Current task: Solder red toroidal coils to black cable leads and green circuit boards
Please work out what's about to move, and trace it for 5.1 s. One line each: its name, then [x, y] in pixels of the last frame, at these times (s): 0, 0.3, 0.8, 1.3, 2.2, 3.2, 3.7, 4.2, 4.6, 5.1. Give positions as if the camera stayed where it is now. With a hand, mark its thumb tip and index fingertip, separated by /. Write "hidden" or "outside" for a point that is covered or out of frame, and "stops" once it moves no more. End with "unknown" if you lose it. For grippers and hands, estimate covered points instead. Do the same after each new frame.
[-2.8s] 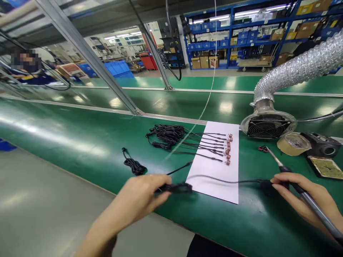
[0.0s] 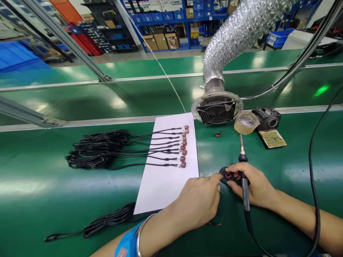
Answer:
soldering iron: [244, 178] [242, 180] [243, 179] [251, 181] [251, 178] [245, 179] [243, 180] [248, 182] [244, 185] [239, 174]
thin silver solder wire: [180, 100] [176, 111] [175, 112] [171, 114] [175, 114] [174, 116] [176, 116] [183, 115] [190, 112] [184, 115]
left hand: [217, 188]/[222, 179] [218, 189]/[224, 177] [219, 179]/[224, 176] [225, 178]/[221, 186] [225, 176]/[219, 183] [225, 166]/[219, 181] [219, 174]/[218, 181] [217, 177]/[218, 176] [224, 184]/[224, 182] [220, 182]/[221, 176]
right hand: [232, 180]/[229, 172] [231, 179]/[229, 175] [228, 181]/[231, 174] [239, 179]/[238, 177] [239, 175]/[238, 172] [236, 174]/[230, 172] [233, 175]/[226, 173] [238, 179]/[230, 177] [237, 184]/[228, 181] [231, 177]/[225, 172]

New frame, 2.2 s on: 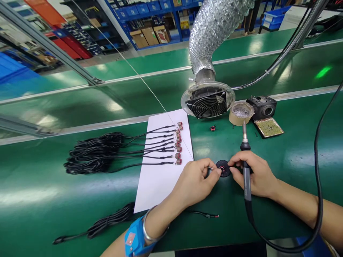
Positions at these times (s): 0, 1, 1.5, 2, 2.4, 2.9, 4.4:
soldering iron: [246, 170] [239, 171] [238, 172] [243, 174] [239, 177] [234, 166] [234, 185]
bundled black cable: [111, 220] [111, 220] [111, 220] [111, 220] [111, 220] [111, 220] [115, 233]
thin silver solder wire: [165, 111] [165, 113] [167, 113] [174, 111] [181, 107] [175, 111] [166, 95]
left hand: [220, 170]/[215, 177] [219, 160]/[214, 174] [215, 168]/[214, 175] [212, 171]/[214, 170] [219, 177]/[220, 176] [215, 175]/[216, 169] [209, 195]/[208, 184]
right hand: [234, 167]/[232, 165] [230, 166]/[224, 165] [228, 168]/[220, 166] [233, 171]/[224, 170] [232, 176]/[223, 175] [226, 170]/[219, 166] [218, 184]/[216, 178]

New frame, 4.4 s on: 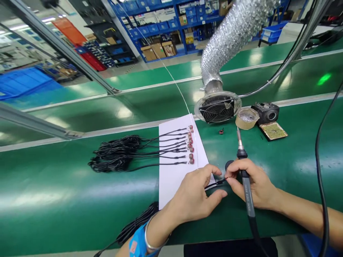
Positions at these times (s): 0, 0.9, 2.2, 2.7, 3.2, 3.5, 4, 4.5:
soldering iron: [245, 178] [243, 171] [239, 172] [241, 179] [243, 188] [241, 180] [250, 175] [266, 160]
bundled black cable: [137, 224] [129, 227] hidden hidden hidden [147, 215] [133, 226] hidden
thin silver solder wire: [185, 102] [168, 101] hidden hidden [150, 107] [153, 107] [164, 104] hidden
left hand: [222, 189]/[221, 179] [219, 179]/[222, 191] unknown
right hand: [230, 179]/[230, 172] [225, 177]/[227, 167] [225, 183]/[221, 163] unknown

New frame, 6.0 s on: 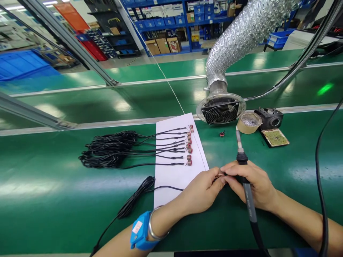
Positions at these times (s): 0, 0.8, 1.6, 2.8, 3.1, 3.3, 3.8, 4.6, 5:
soldering iron: [246, 182] [245, 180] [283, 185] [285, 204] [285, 204] [285, 203] [284, 203] [286, 190] [245, 185]
bundled black cable: [136, 197] [140, 196] [145, 195] stops
red toroidal coil: hidden [224, 175] [231, 173] [231, 173] [231, 173] [231, 173] [231, 173] [231, 173] hidden
thin silver solder wire: [180, 104] [167, 114] [173, 119] stops
right hand: [230, 176]/[226, 174] [236, 177]/[227, 171] [261, 179]/[256, 175] [262, 196]/[252, 186] [262, 197]/[252, 186] [263, 196]/[252, 185] [262, 197]/[251, 185] [266, 186]/[261, 168] [233, 176]/[224, 171]

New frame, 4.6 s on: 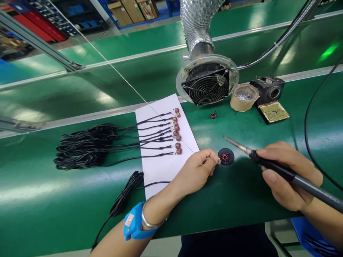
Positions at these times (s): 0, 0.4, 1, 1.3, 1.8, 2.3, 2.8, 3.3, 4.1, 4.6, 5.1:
soldering iron: [289, 175] [240, 170] [242, 171] [243, 172] [240, 164] [291, 187] [291, 185] [292, 188] [298, 194] [252, 165] [245, 168]
left hand: [217, 158]/[218, 165] [219, 158]/[216, 173] [221, 160]/[218, 172] [222, 162]/[219, 171] [220, 161]/[219, 167] [220, 160]/[221, 167] [220, 160]/[219, 169] [221, 159]/[219, 169] [221, 159]/[220, 169] [221, 156]/[219, 166] [222, 159]/[220, 174]
right hand: [264, 170]/[259, 152] [227, 160]/[215, 157] [229, 162]/[217, 158] [234, 162]/[221, 162] [229, 158]/[219, 156] [256, 170]/[248, 157] [265, 178]/[255, 171] [265, 181]/[254, 173] [268, 185]/[257, 175] [234, 159]/[227, 156] [231, 160]/[219, 160]

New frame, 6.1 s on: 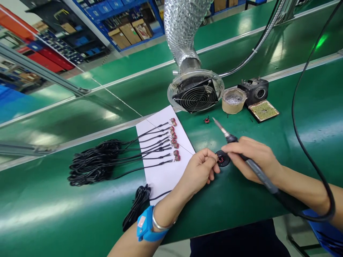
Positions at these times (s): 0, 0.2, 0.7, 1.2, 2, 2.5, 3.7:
soldering iron: [248, 159] [279, 166] [275, 164] [274, 170] [278, 170] [284, 140] [236, 161]
thin silver solder wire: [143, 117] [143, 117] [143, 119] [144, 120] [145, 120] [142, 116] [134, 118]
left hand: [218, 156]/[216, 162] [219, 156]/[216, 161] [219, 156]/[217, 161] [218, 155]/[217, 162] [219, 156]/[217, 162] [220, 157]/[216, 163] [221, 172]/[221, 160]
right hand: [233, 155]/[223, 152] [252, 159]/[242, 146] [252, 160]/[246, 156] [251, 166]/[244, 161] [254, 166]/[246, 159] [257, 133]/[253, 122] [226, 161]/[221, 158]

